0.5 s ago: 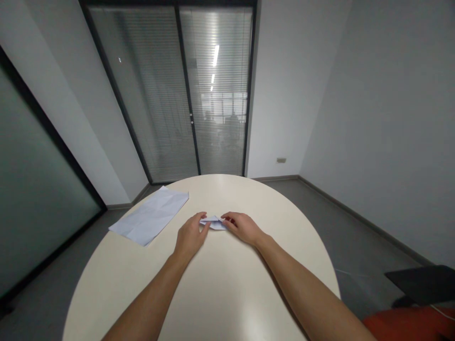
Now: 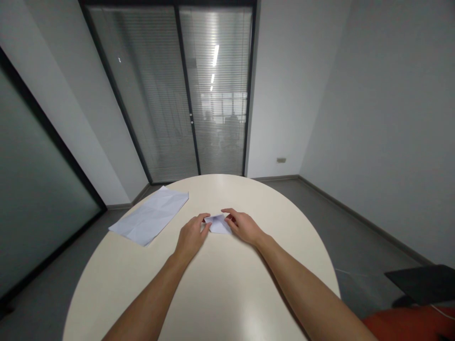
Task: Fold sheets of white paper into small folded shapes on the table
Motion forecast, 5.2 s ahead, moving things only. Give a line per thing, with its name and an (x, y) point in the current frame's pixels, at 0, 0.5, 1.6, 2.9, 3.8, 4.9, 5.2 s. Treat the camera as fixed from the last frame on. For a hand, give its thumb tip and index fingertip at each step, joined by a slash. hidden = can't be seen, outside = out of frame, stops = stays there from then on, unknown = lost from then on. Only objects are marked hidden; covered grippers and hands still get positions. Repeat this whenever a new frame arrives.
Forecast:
left hand: (208, 223)/(210, 216) (213, 227)/(217, 219) (216, 235)/(222, 231) (217, 237)/(221, 236) (217, 234)/(218, 224) (214, 231)/(215, 232) (213, 232)/(213, 230)
right hand: (226, 220)/(221, 212) (228, 218)/(223, 211) (224, 232)/(219, 226) (225, 239)/(224, 236) (221, 236)/(220, 224) (225, 227)/(226, 220) (222, 229)/(225, 222)

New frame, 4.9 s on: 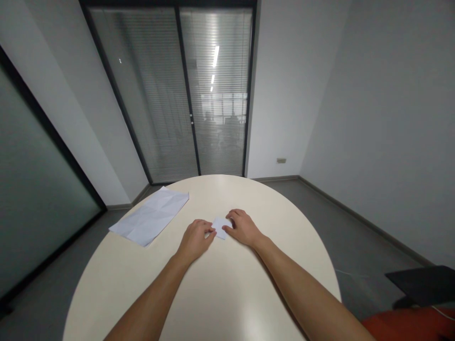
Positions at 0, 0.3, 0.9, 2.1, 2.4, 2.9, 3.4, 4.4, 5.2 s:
folded white paper boat: (220, 227) (219, 228) (219, 227) (217, 223) (217, 223) (218, 222) (218, 225) (217, 214) (218, 220)
left hand: (215, 232)/(215, 233) (214, 233)/(213, 231) (214, 232)/(214, 224) (213, 224)/(217, 223) (214, 224)/(218, 221) (214, 223)/(218, 221) (208, 219)/(212, 219) (194, 215)/(196, 213) (198, 223)/(200, 223)
right hand: (225, 228)/(227, 220) (223, 230)/(226, 222) (223, 231)/(224, 219) (218, 222)/(217, 223) (219, 222)/(218, 223) (220, 222)/(219, 221) (225, 215)/(223, 214) (238, 208)/(233, 205) (229, 226)/(224, 209)

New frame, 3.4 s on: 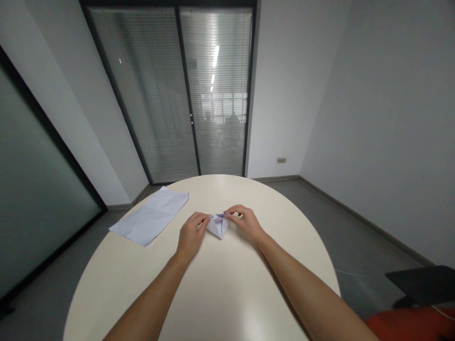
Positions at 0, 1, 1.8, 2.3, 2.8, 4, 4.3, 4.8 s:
folded white paper boat: (218, 224) (217, 214) (218, 220) (216, 224) (219, 225) (223, 210) (235, 200) (251, 187)
left hand: (208, 218)/(212, 219) (194, 215)/(196, 213) (198, 223)/(200, 222) (197, 226)/(203, 224) (212, 233)/(219, 224) (210, 232)/(208, 221) (209, 231)/(208, 220) (213, 223)/(212, 214)
right hand: (225, 215)/(224, 214) (238, 207)/(234, 205) (229, 225)/(224, 208) (226, 226)/(220, 220) (223, 230)/(217, 224) (222, 223)/(230, 209) (229, 211)/(241, 201) (243, 193)/(257, 188)

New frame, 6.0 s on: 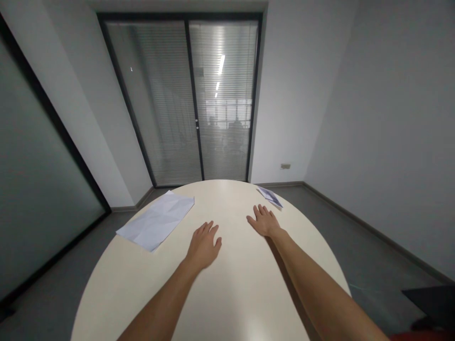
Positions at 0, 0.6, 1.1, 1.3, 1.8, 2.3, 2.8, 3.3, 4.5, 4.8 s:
creased white paper sheet: (157, 221) (157, 221) (157, 218) (157, 218) (157, 218) (189, 218) (231, 235) (233, 240) stops
left hand: (219, 238)/(218, 227) (174, 227)/(169, 222) (171, 226)/(171, 228) (175, 226)/(171, 224) (172, 223)/(171, 226) (204, 231)/(206, 232) (241, 270)/(239, 269) (233, 236)/(230, 225) (228, 245)/(220, 231) (225, 245)/(216, 230)
right hand: (248, 217)/(255, 207) (245, 231)/(247, 219) (245, 231)/(247, 219) (245, 231)/(247, 219) (245, 231)/(247, 219) (248, 225)/(248, 214) (234, 232)/(229, 221) (228, 244)/(226, 225) (236, 229)/(241, 220) (242, 226)/(248, 217)

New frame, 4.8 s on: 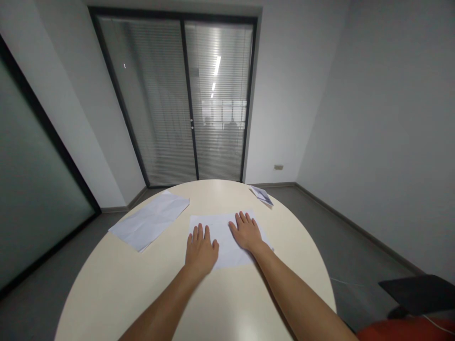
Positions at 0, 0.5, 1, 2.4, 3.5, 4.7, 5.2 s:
creased white paper sheet: (226, 240) (224, 243) (223, 242) (225, 250) (220, 243) (214, 236) (214, 236)
left hand: (214, 241)/(206, 227) (216, 238)/(215, 222) (211, 234)/(207, 222) (217, 242)/(212, 228) (212, 240)/(207, 227) (218, 248)/(213, 231) (218, 248)/(213, 231)
right hand: (231, 223)/(237, 214) (226, 227)/(232, 215) (225, 225)/(232, 214) (229, 229)/(237, 217) (230, 229)/(235, 217) (248, 222)/(249, 213) (252, 219)/(249, 210)

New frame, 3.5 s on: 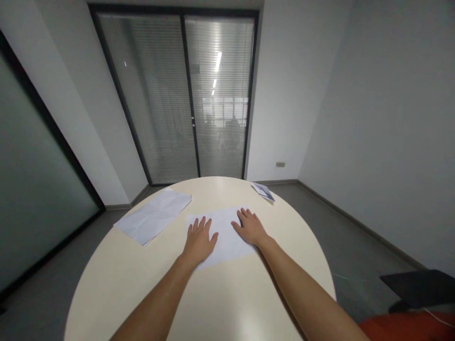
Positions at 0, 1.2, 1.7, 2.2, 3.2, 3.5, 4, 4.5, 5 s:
creased white paper sheet: (223, 236) (216, 229) (217, 230) (221, 228) (222, 215) stops
left hand: (215, 233)/(210, 220) (221, 240)/(216, 224) (221, 240)/(216, 225) (218, 237)/(215, 226) (214, 239)/(216, 227) (212, 237)/(215, 231) (203, 222)/(203, 226) (203, 221)/(201, 223) (201, 216)/(199, 218)
right hand: (233, 223)/(238, 211) (250, 216)/(251, 208) (254, 213)/(251, 204) (256, 212)/(254, 204) (227, 243)/(225, 225) (229, 235)/(227, 228) (238, 224)/(235, 224) (240, 217)/(239, 217) (240, 217)/(241, 216)

